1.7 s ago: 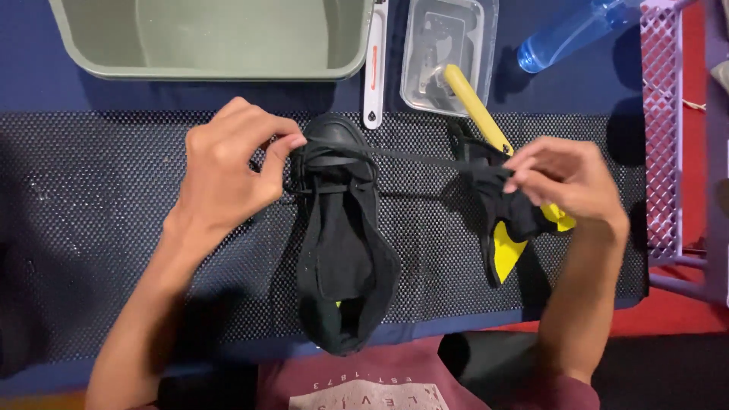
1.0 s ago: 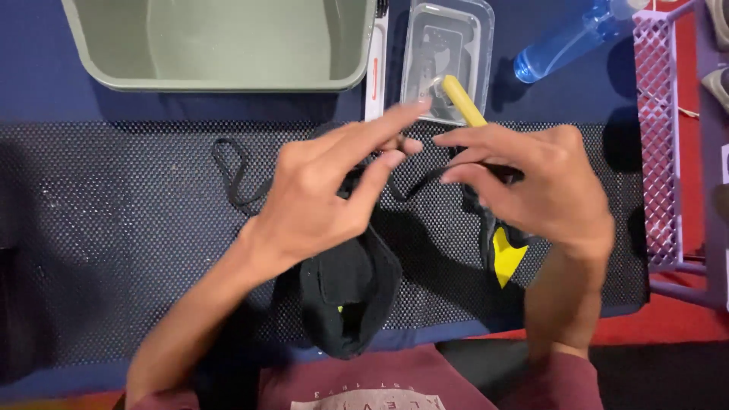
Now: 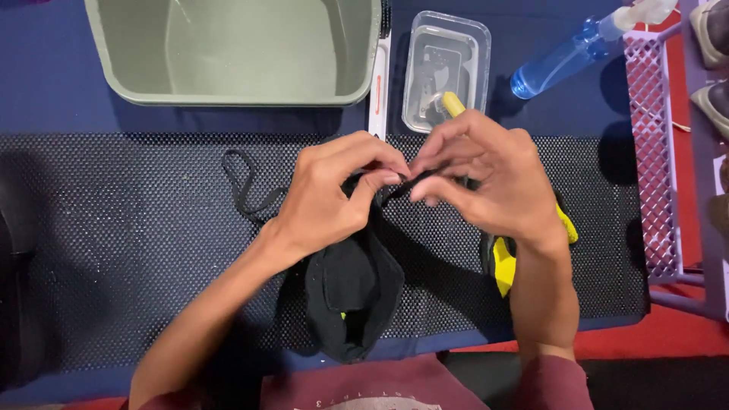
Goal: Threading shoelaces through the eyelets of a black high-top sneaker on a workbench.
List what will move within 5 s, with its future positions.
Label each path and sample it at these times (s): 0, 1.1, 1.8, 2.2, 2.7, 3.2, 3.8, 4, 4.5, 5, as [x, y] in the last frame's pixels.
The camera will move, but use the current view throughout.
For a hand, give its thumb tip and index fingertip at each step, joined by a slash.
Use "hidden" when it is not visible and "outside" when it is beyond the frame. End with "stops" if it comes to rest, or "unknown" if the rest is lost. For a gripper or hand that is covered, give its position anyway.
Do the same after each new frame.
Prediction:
black shoelace: [399, 187] [400, 192] [301, 162] [290, 148] [382, 191] [397, 211] [324, 211] [340, 220] [334, 239] [351, 217]
black high-top sneaker: [353, 253] [353, 253] [353, 253] [353, 253] [353, 253] [351, 250] [351, 267] [347, 259] [342, 262] [346, 247]
left hand: [390, 167]/[402, 175] [406, 190]/[404, 188] [282, 130]/[258, 135] [16, 56]/[1, 68] [196, 115]/[225, 92] [344, 162]/[348, 171] [344, 170]/[348, 169] [334, 165]/[346, 170] [331, 165]/[345, 169] [329, 144]/[335, 146]
right hand: [407, 192]/[428, 157] [398, 209]/[438, 146] [336, 268]/[306, 160] [404, 224]/[444, 201] [492, 160]/[500, 178] [503, 248]/[481, 235] [311, 212]/[354, 232] [351, 241]/[328, 217] [345, 271]/[378, 239] [441, 310]/[405, 254]

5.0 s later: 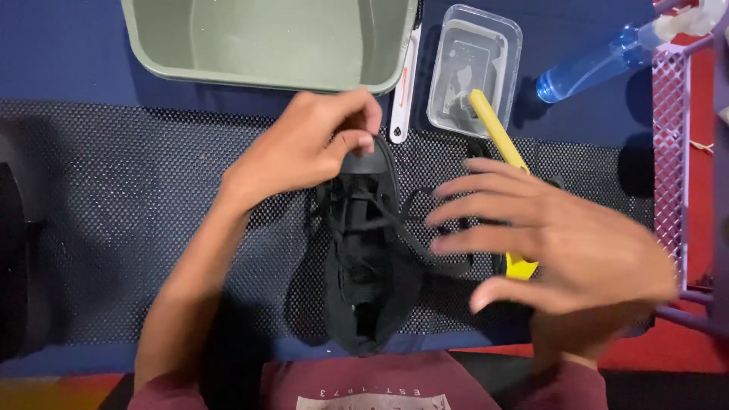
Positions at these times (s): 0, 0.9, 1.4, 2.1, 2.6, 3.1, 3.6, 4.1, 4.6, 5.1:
black shoelace: [376, 211] [405, 184] [386, 190] [365, 197] [245, 199] [247, 198] [249, 197] [244, 195] stops
left hand: [359, 135]/[366, 138] [348, 134]/[397, 116] unknown
right hand: [470, 312]/[434, 253] [452, 171]/[453, 169] unknown

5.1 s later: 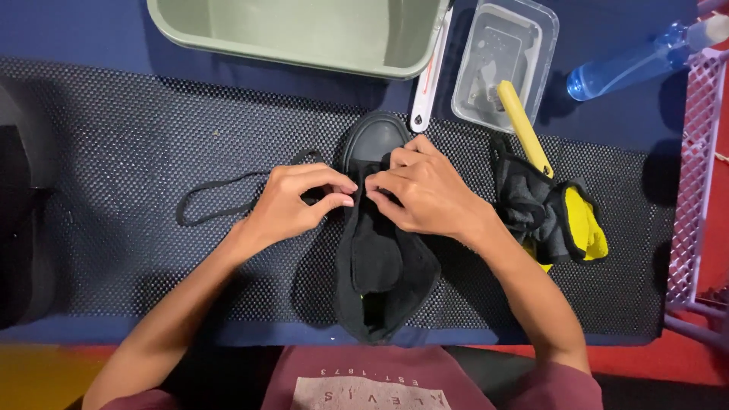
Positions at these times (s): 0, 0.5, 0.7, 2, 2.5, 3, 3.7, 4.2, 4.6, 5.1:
black shoelace: [253, 177] [255, 176] [256, 175] [319, 199] [305, 184] [322, 196] [323, 195] [319, 198] [298, 172] [307, 175]
left hand: [352, 194]/[355, 186] [347, 203]/[349, 176] [345, 205]/[349, 179] [296, 168]/[308, 168] [240, 148]/[260, 165] [303, 188]/[303, 201] [310, 223]/[303, 211] [303, 226]/[298, 228] [339, 207]/[343, 171] [338, 213]/[331, 217]
right hand: [371, 190]/[378, 191] [370, 188]/[378, 190] [370, 193]/[377, 194] [409, 208]/[393, 183] [403, 212]/[388, 188] [407, 209]/[391, 181] [408, 191]/[395, 178] [392, 191]/[397, 184] [405, 191]/[414, 195] [397, 194]/[406, 190]

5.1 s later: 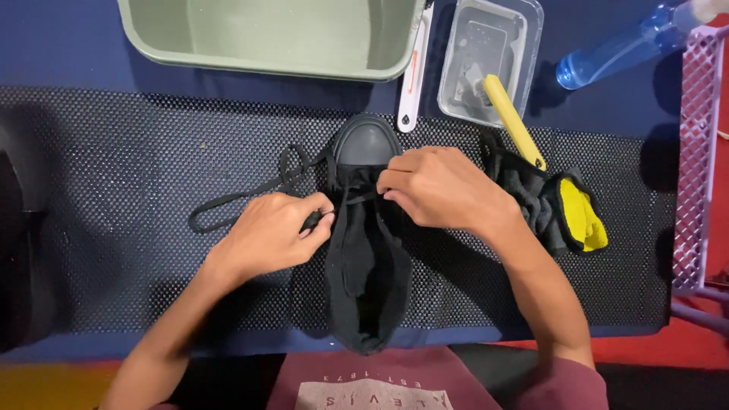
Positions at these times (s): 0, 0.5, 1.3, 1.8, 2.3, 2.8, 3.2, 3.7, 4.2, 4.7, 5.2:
black shoelace: [294, 182] [286, 190] [305, 211] [307, 204] [290, 266] [261, 201] [256, 205] [260, 204] [264, 199] [266, 194] [394, 200]
left hand: [327, 218]/[321, 223] [306, 310]/[309, 302] [288, 209]/[291, 207] [276, 188]/[297, 184] [349, 199]/[350, 204] [377, 202]/[368, 209] [378, 206]/[365, 215] [381, 204]/[374, 211] [376, 212]/[379, 191] [376, 206]/[375, 194] [369, 210]/[376, 191]
right hand: [386, 195]/[395, 192] [388, 229]/[394, 221] [396, 226]/[397, 210] [399, 226]/[397, 207] [396, 223]/[402, 193] [405, 225]/[404, 195] [405, 222]/[404, 193] [409, 210]/[412, 191] [453, 205]/[455, 198] [414, 210]/[412, 199] [424, 215]/[425, 207]

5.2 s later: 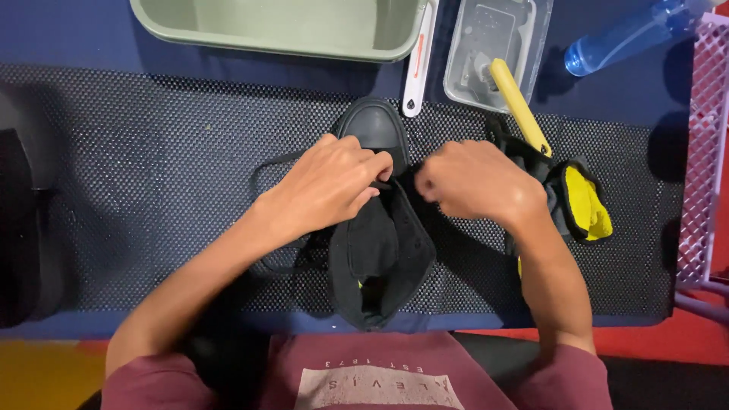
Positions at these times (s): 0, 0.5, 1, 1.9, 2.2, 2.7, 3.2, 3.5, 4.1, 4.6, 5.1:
black shoelace: [399, 182] [398, 182] [398, 182] [402, 183] [392, 183] [396, 179] [399, 182] [393, 180] [393, 181] [371, 180] [370, 182]
left hand: [373, 192]/[381, 173] [372, 190]/[376, 176] [370, 190]/[378, 174] [369, 191]/[379, 174] [366, 191]/[377, 168] [364, 193]/[375, 155] [364, 193]/[374, 157] [365, 195]/[373, 158] [366, 195]/[371, 152] [344, 192]/[349, 180] [331, 199]/[339, 192]
right hand: [428, 198]/[430, 190] [427, 201]/[436, 185] [431, 205]/[441, 196] [434, 200]/[441, 197] [417, 193]/[421, 188] [421, 201]/[430, 188] [430, 209]/[436, 203] [414, 199]/[424, 182] [415, 198]/[420, 187] [400, 189]/[416, 192] [416, 203]/[423, 203]

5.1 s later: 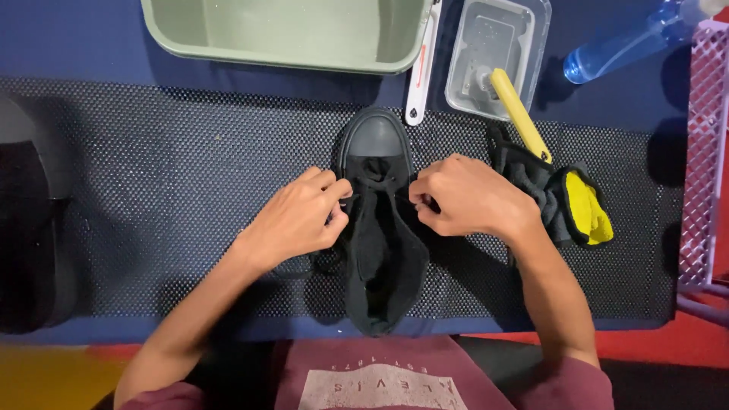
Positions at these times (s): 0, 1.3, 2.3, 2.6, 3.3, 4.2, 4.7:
black shoelace: [374, 189] [380, 193] [367, 199] [360, 200] [356, 202] [358, 202] [315, 200]
left hand: [336, 206]/[344, 199] [305, 222]/[310, 172] [344, 216]/[349, 211] [342, 218]/[352, 214] [339, 213]/[351, 208] [341, 213]/[342, 208] [249, 163]/[264, 167]
right hand: [419, 209]/[426, 209] [505, 176]/[487, 151] [382, 204]/[390, 210] [369, 203]/[379, 207] [360, 204]/[370, 203] [372, 215]/[375, 207] [402, 210]/[403, 194]

